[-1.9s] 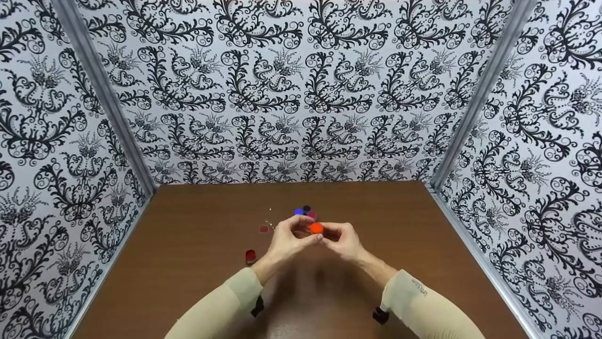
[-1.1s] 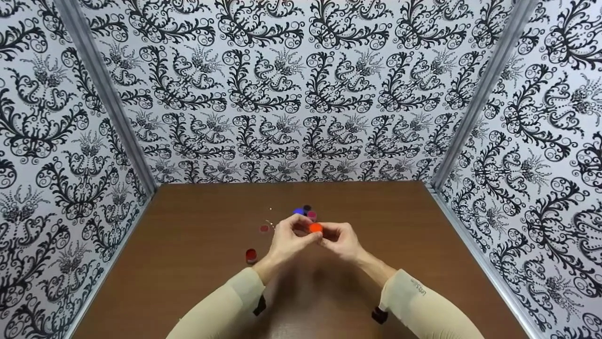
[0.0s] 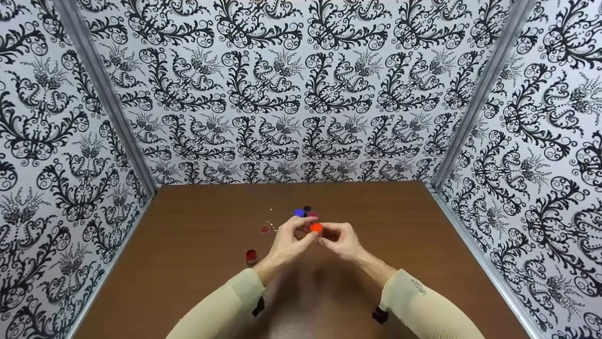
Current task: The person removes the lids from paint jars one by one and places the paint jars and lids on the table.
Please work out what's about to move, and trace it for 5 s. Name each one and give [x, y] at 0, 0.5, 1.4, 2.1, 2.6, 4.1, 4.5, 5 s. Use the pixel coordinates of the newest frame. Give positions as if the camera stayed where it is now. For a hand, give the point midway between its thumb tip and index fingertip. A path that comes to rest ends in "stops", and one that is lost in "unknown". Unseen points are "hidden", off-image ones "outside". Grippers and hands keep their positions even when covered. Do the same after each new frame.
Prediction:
orange paint jar: [319, 230] [319, 230] [320, 230] [320, 230] [317, 230] [330, 222] stops
orange lid: [316, 228] [316, 228] [317, 228] [317, 228] [314, 227] [316, 233] [321, 236] [324, 244]
left hand: [320, 229] [320, 232] [322, 230] [322, 231] [319, 230] [321, 237] [325, 240] [328, 249]
right hand: [315, 237] [316, 237] [316, 236] [316, 236] [315, 237] [329, 228] stops

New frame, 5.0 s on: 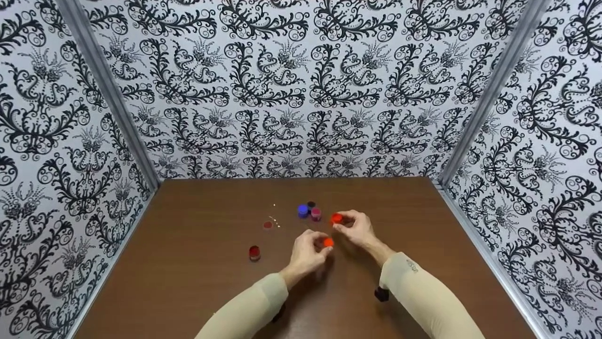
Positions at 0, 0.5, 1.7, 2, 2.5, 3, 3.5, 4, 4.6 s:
orange lid: [328, 242] [332, 253] [335, 257] stops
left hand: [332, 247] [334, 258] [336, 262] [335, 262] [326, 253] [312, 245] [302, 238] stops
right hand: [337, 224] [339, 226] [343, 224] [344, 224] [344, 218] [336, 213] [325, 216] [319, 217] [319, 216]

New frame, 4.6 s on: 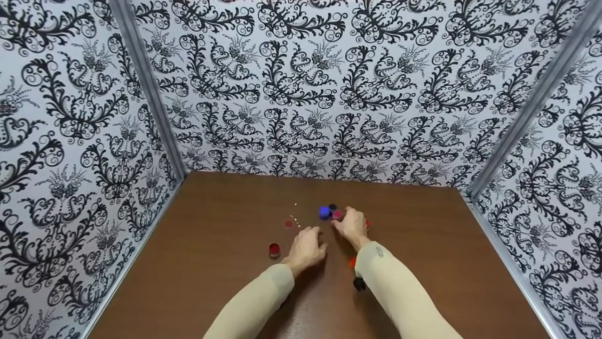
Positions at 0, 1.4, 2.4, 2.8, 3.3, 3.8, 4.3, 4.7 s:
pink paint jar with lid: [338, 216] [338, 218] [337, 216] [335, 217] [338, 222] [338, 232] [338, 237] [338, 232]
left hand: [325, 242] [327, 232] [326, 224] [331, 220] [339, 223] [343, 237] [342, 244] [343, 238]
right hand: [340, 219] [338, 223] [337, 222] [335, 223] [338, 229] [338, 240] [337, 245] [338, 238]

